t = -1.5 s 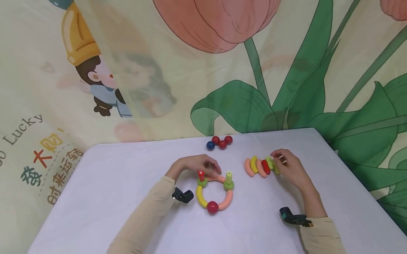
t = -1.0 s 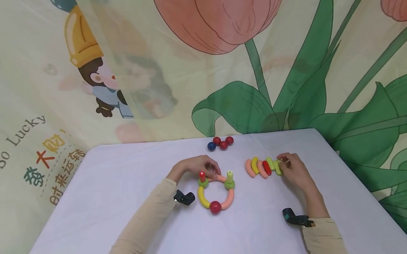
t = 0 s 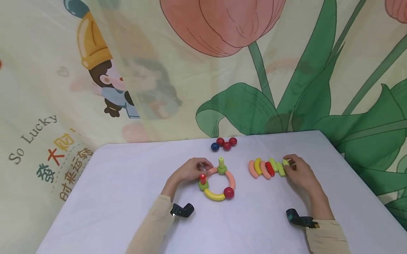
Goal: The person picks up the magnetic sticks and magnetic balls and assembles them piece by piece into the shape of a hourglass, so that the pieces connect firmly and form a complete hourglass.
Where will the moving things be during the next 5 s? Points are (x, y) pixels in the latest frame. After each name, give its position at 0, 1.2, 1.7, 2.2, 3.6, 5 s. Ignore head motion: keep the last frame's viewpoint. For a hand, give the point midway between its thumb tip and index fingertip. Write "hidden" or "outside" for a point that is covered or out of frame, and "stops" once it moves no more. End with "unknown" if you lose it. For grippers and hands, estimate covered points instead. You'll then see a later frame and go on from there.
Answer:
light green magnetic stick: (286, 163) (281, 162) (271, 164) (264, 163) (241, 171) (233, 176)
right hand: (285, 162) (281, 158) (270, 159) (263, 160) (240, 169) (232, 176)

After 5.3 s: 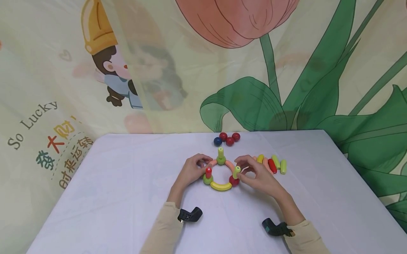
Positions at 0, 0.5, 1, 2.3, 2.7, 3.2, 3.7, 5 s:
red magnetic ball: (230, 142) (230, 142) (230, 142) (230, 143) (229, 143) (229, 143) (230, 142) (236, 150)
right hand: (235, 171) (241, 167) (243, 159) (231, 142) (228, 143) (227, 145) (228, 144) (235, 151)

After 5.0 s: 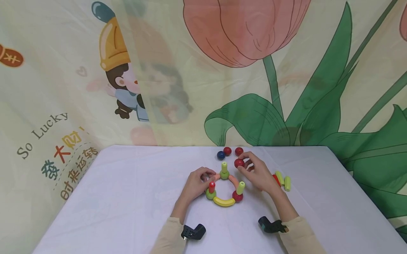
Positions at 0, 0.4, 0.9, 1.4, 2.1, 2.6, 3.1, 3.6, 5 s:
light green magnetic stick: (240, 188) (240, 188) (240, 188) (240, 188) (240, 188) (236, 188) stops
red magnetic ball: (239, 163) (240, 167) (244, 170) (243, 178) (244, 179) (234, 178) (228, 177) stops
left hand: (215, 177) (214, 177) (215, 177) (214, 177) (213, 185) (214, 186) (216, 187) (217, 186) (225, 179)
right hand: (238, 164) (239, 166) (244, 171) (243, 179) (239, 188) (234, 190) (230, 189) stops

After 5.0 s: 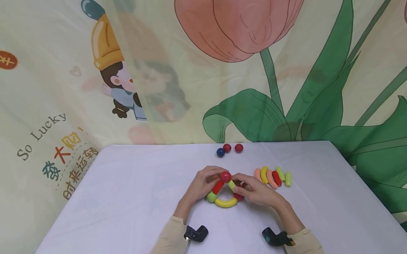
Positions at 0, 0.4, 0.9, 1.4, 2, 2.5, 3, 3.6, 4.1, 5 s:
light green magnetic stick: (288, 179) (288, 179) (288, 179) (288, 179) (288, 180) (288, 180) (292, 178) (286, 165) (271, 166) (258, 167)
right hand: (229, 187) (229, 186) (237, 182) (250, 175) (270, 170) (285, 175) (289, 177) (280, 167) (265, 168) (250, 170)

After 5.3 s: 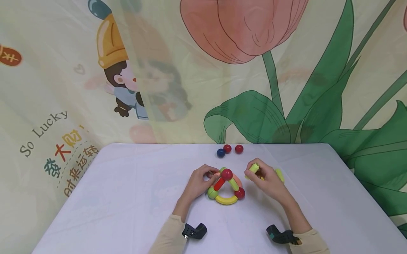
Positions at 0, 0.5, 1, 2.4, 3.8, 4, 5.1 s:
magnetic ring base assembly: (226, 188) (226, 189) (226, 189) (228, 189) (222, 183) (220, 179) (226, 185)
light green magnetic stick: (234, 184) (234, 184) (234, 184) (234, 184) (229, 172) (227, 167) hidden
red magnetic ball: (227, 174) (227, 174) (227, 174) (227, 174) (221, 168) (220, 165) (227, 171)
light green magnetic stick: (253, 169) (251, 168) (246, 168) (239, 167) (226, 156) (222, 153) (222, 159)
right hand: (245, 172) (243, 171) (238, 170) (236, 164) (277, 159) (278, 161) (276, 170)

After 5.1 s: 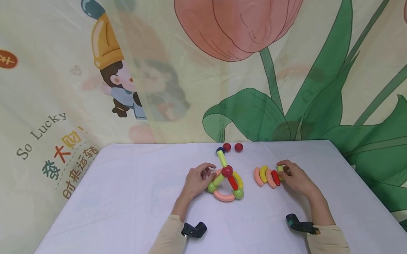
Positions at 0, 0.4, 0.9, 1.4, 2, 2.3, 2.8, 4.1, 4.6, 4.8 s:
light green magnetic stick: (280, 171) (280, 168) (277, 165) (271, 164) (265, 165) (261, 164) (254, 163) (236, 165) (233, 164) (230, 164)
left hand: (215, 173) (216, 176) (216, 177) (216, 177) (216, 177) (216, 177) (216, 175) (231, 179) stops
right hand: (277, 170) (277, 166) (276, 161) (271, 160) (264, 160) (261, 159) (255, 158) (237, 162) (233, 163) (231, 164)

